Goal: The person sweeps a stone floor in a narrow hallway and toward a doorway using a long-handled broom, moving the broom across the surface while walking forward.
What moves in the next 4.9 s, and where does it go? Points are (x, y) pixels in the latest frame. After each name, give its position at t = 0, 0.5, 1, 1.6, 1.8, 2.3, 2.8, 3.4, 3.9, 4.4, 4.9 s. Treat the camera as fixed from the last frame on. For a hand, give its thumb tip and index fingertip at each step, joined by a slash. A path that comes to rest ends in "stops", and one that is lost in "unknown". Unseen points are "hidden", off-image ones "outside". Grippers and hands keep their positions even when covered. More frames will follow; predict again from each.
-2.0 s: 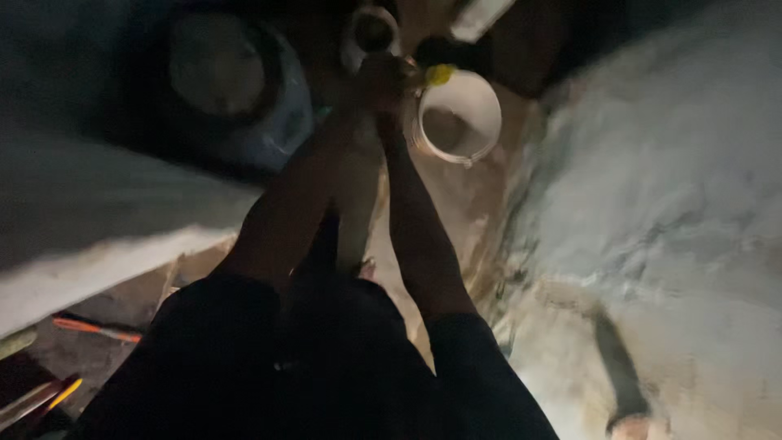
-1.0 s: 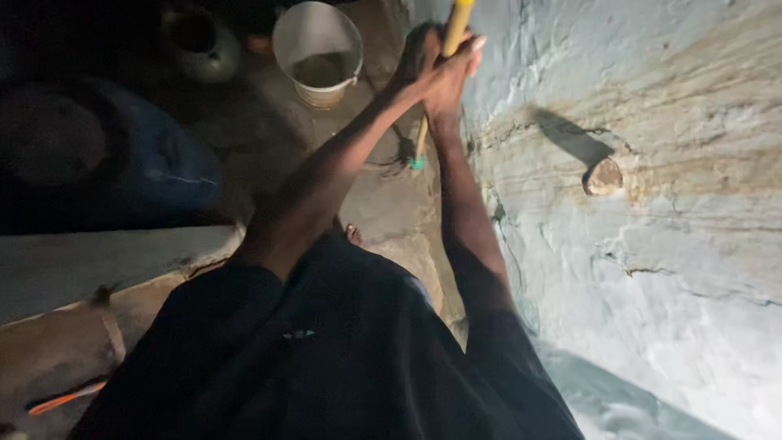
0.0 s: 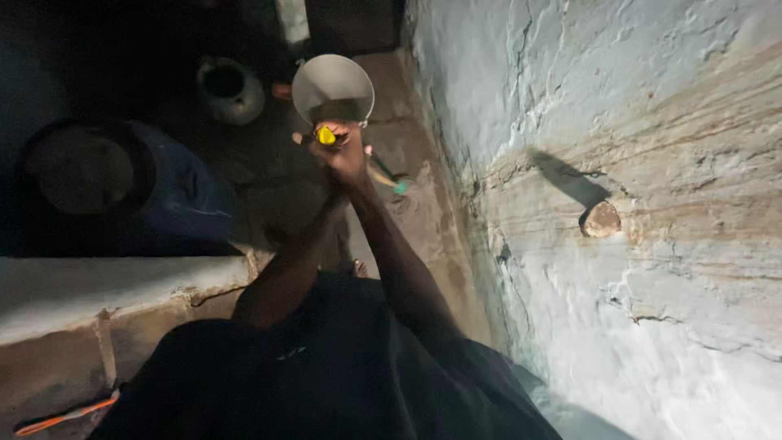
long-handled mop with yellow cap: (357, 158) (340, 153) (408, 171) (442, 190) (411, 175) (328, 171) (404, 197) (469, 240) (346, 212) (253, 253) (340, 279)
left hand: (355, 144)/(337, 122) (346, 154)/(336, 139) (435, 167)/(436, 154) (444, 187)/(444, 176) (413, 175)/(413, 162) (338, 163)/(331, 155) (437, 190)/(443, 178) (484, 235)/(478, 220) (374, 208)/(364, 197) (275, 236)/(267, 228) (378, 264)/(380, 262)
right hand: (321, 146)/(334, 131) (355, 147)/(360, 139) (477, 141)/(477, 144) (467, 135)/(476, 159) (434, 129)/(437, 148) (390, 139)/(387, 145) (494, 162)/(495, 181) (519, 179)/(522, 210) (379, 176)/(389, 192) (287, 226)/(289, 242) (435, 278)/(424, 301)

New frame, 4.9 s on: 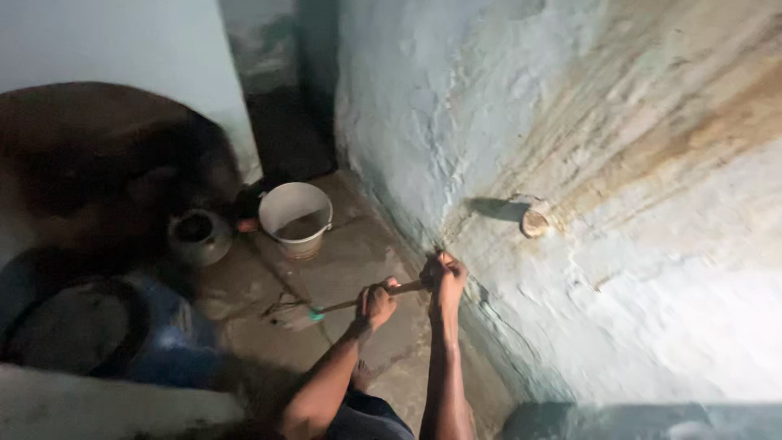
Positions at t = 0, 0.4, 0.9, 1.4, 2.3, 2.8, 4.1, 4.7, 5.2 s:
long-handled mop with yellow cap: (370, 298) (397, 307) (324, 308) (341, 325) (366, 310) (285, 321) (451, 316) (317, 307) (309, 293)
left hand: (392, 290)/(392, 288) (410, 303)/(407, 296) (339, 298)/(332, 290) (369, 314)/(364, 309) (386, 308)/(376, 300) (304, 309)/(294, 313) (448, 312)/(432, 310) (334, 292)/(320, 293) (342, 283)/(334, 277)
right hand: (438, 255)/(437, 271) (410, 279)/(420, 296) (332, 291)/(342, 303) (435, 281)/(428, 280) (375, 297)/(385, 311) (338, 278)/(334, 285) (471, 279)/(481, 299) (329, 282)/(338, 283) (339, 253)/(343, 251)

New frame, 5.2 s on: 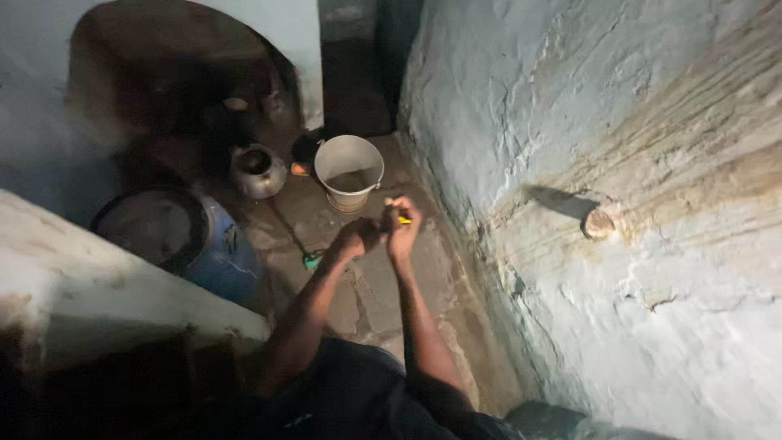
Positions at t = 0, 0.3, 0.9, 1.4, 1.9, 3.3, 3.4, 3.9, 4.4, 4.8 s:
long-handled mop with yellow cap: (356, 241) (386, 243) (438, 231) (474, 197) (555, 310) outside outside outside outside outside
left hand: (387, 239)/(381, 232) (422, 245)/(421, 232) (453, 228)/(458, 230) (483, 196)/(485, 202) (557, 341)/(556, 344) outside outside outside outside outside
right hand: (394, 208)/(399, 207) (462, 209)/(457, 218) (445, 218)/(453, 222) (489, 176)/(487, 183) (638, 357)/(622, 367) outside outside outside outside outside

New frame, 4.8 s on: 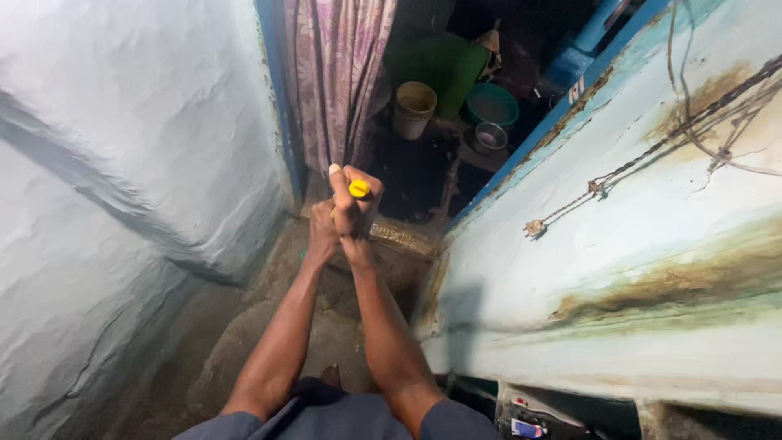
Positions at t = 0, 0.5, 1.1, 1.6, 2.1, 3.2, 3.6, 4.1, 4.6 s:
long-handled mop with yellow cap: (337, 220) (335, 255) (369, 240) (373, 201) (378, 201) (403, 144) (382, 146) (367, 176) (381, 165)
left hand: (350, 207)/(340, 212) (338, 262)/(336, 256) (395, 230)/(379, 228) (367, 207)/(367, 194) (359, 216)/(361, 205) (410, 149)/(405, 139) (394, 136)/(394, 132) (357, 202)/(361, 194) (369, 188)/(372, 181)
right hand: (337, 170)/(347, 193) (338, 201)/(344, 221) (385, 204)/(393, 239) (348, 203)/(357, 206) (355, 225)/(358, 238) (388, 149)/(390, 153) (370, 143)/(378, 142) (344, 197)/(349, 198) (352, 191)/(356, 191)

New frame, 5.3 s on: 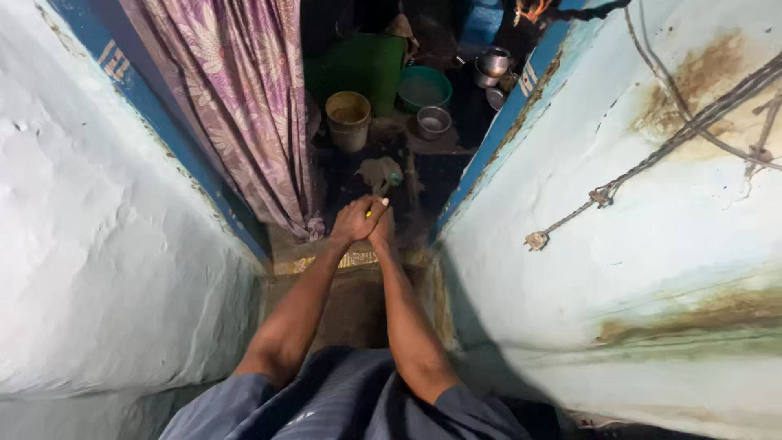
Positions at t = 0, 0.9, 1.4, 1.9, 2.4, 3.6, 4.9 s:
long-handled mop with yellow cap: (381, 196) (383, 226) (389, 219) (392, 220) (397, 215) (390, 189) (384, 197)
left hand: (384, 204)/(379, 200) (407, 238)/(402, 232) (407, 230)/(403, 223) (425, 234)/(420, 229) (435, 235)/(430, 228) (410, 214)/(408, 209) (384, 187)/(384, 181)
right hand: (363, 203)/(371, 209) (384, 234)/(404, 228) (376, 228)/(393, 221) (419, 233)/(408, 220) (431, 238)/(412, 226) (408, 211)/(391, 202) (370, 197)/(370, 199)

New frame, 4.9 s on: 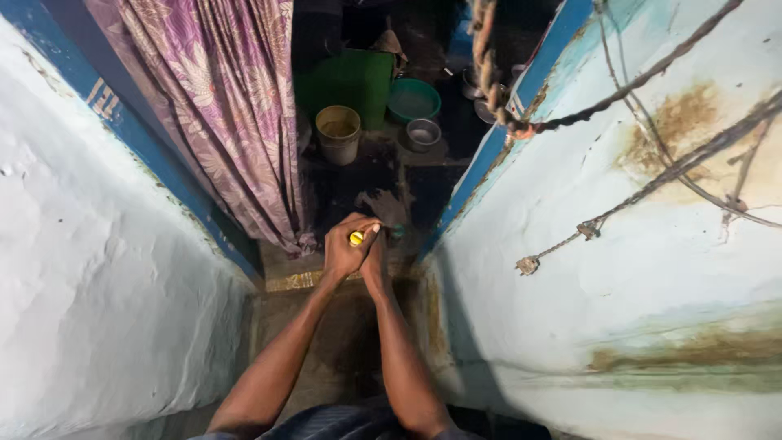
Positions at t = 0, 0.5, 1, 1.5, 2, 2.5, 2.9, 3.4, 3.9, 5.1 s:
long-handled mop with yellow cap: (378, 231) (368, 223) (381, 230) (399, 243) (391, 249) (390, 222) (401, 216) (408, 234) (405, 239) (391, 221)
left hand: (378, 227)/(377, 220) (350, 221)/(353, 219) (374, 236)/(375, 234) (393, 262)/(394, 259) (379, 274)/(381, 270) (377, 231)/(382, 231) (395, 223)/(396, 221) (400, 263)/(402, 257) (400, 275)/(399, 271) (431, 229)/(430, 222)
right hand: (364, 228)/(364, 229) (331, 238)/(343, 225) (347, 244)/(357, 236) (368, 262)/(375, 251) (359, 271)/(358, 270) (354, 243)/(360, 240) (374, 222)/(375, 222) (381, 257)/(381, 253) (391, 262)/(384, 254) (390, 219)/(387, 209)

